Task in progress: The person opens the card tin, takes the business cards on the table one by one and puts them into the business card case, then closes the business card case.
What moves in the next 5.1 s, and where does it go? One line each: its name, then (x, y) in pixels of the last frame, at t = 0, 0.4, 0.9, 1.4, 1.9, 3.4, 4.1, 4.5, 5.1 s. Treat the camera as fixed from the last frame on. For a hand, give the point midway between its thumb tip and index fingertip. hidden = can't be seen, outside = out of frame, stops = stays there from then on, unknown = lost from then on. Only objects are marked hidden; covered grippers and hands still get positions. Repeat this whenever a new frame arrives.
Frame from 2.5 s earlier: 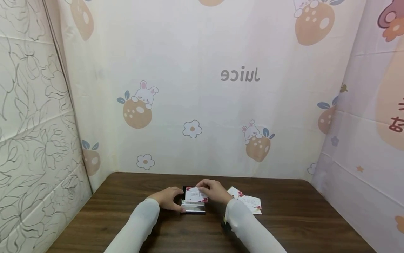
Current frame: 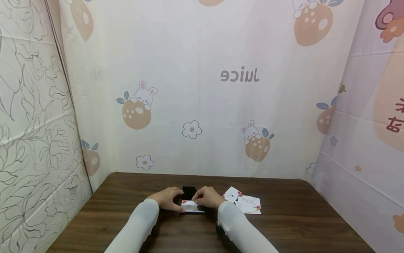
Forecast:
right hand: (200, 204) (200, 204) (209, 198) (236, 194) (252, 197) (254, 200) (258, 196) (259, 195) (250, 193)

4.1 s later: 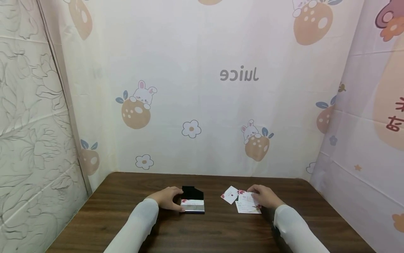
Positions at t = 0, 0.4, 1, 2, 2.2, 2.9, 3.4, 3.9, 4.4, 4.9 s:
white business card with red flowers: (248, 199) (250, 199) (242, 196) (205, 195) (199, 194) (192, 195) (192, 197) (192, 200) stops
right hand: (257, 196) (258, 194) (249, 192) (212, 190) (207, 189) (199, 191) (199, 194) (200, 198) (199, 201) (199, 202)

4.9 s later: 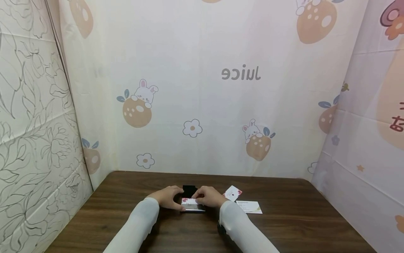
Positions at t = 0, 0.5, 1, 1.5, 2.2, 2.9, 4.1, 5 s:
right hand: (200, 202) (200, 203) (202, 199) (218, 195) (249, 202) (255, 208) (260, 208) (263, 209)

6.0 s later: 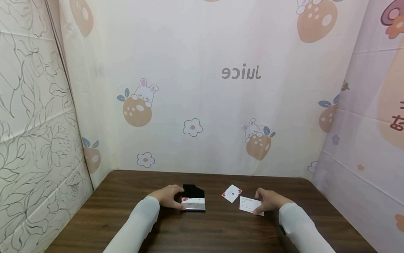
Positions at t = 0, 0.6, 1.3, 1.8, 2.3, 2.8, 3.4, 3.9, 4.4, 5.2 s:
white business card with yellow-green corner: (251, 206) (250, 199) (239, 194) (219, 191) (202, 191) (194, 193) (192, 195) (193, 197) (191, 201) (193, 202)
right hand: (263, 207) (260, 198) (250, 192) (230, 186) (212, 187) (204, 189) (203, 192) (204, 195) (203, 201) (212, 195)

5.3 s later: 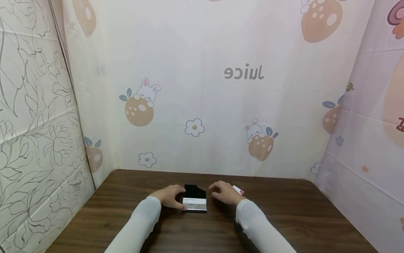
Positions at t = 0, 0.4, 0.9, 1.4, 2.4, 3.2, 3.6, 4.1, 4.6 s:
red-flowered business card with central dot: (239, 190) (239, 190) (232, 196) (236, 198) (242, 202) (244, 204) (244, 202) (244, 203) (241, 201)
right hand: (217, 193) (229, 190) (236, 192) (243, 199) (250, 203) (251, 203) (249, 199) (250, 195) (247, 193)

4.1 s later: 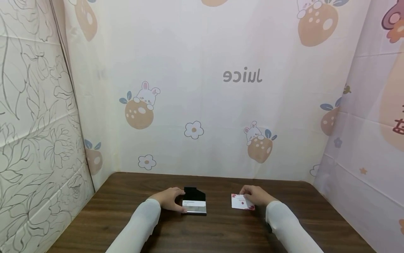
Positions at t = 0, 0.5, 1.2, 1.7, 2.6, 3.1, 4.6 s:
red-flowered business card with central dot: (242, 202) (238, 199) (212, 194) (197, 196) (194, 199) (194, 202) (194, 204)
right hand: (250, 197) (246, 195) (219, 190) (205, 191) (202, 195) (202, 200) (211, 207)

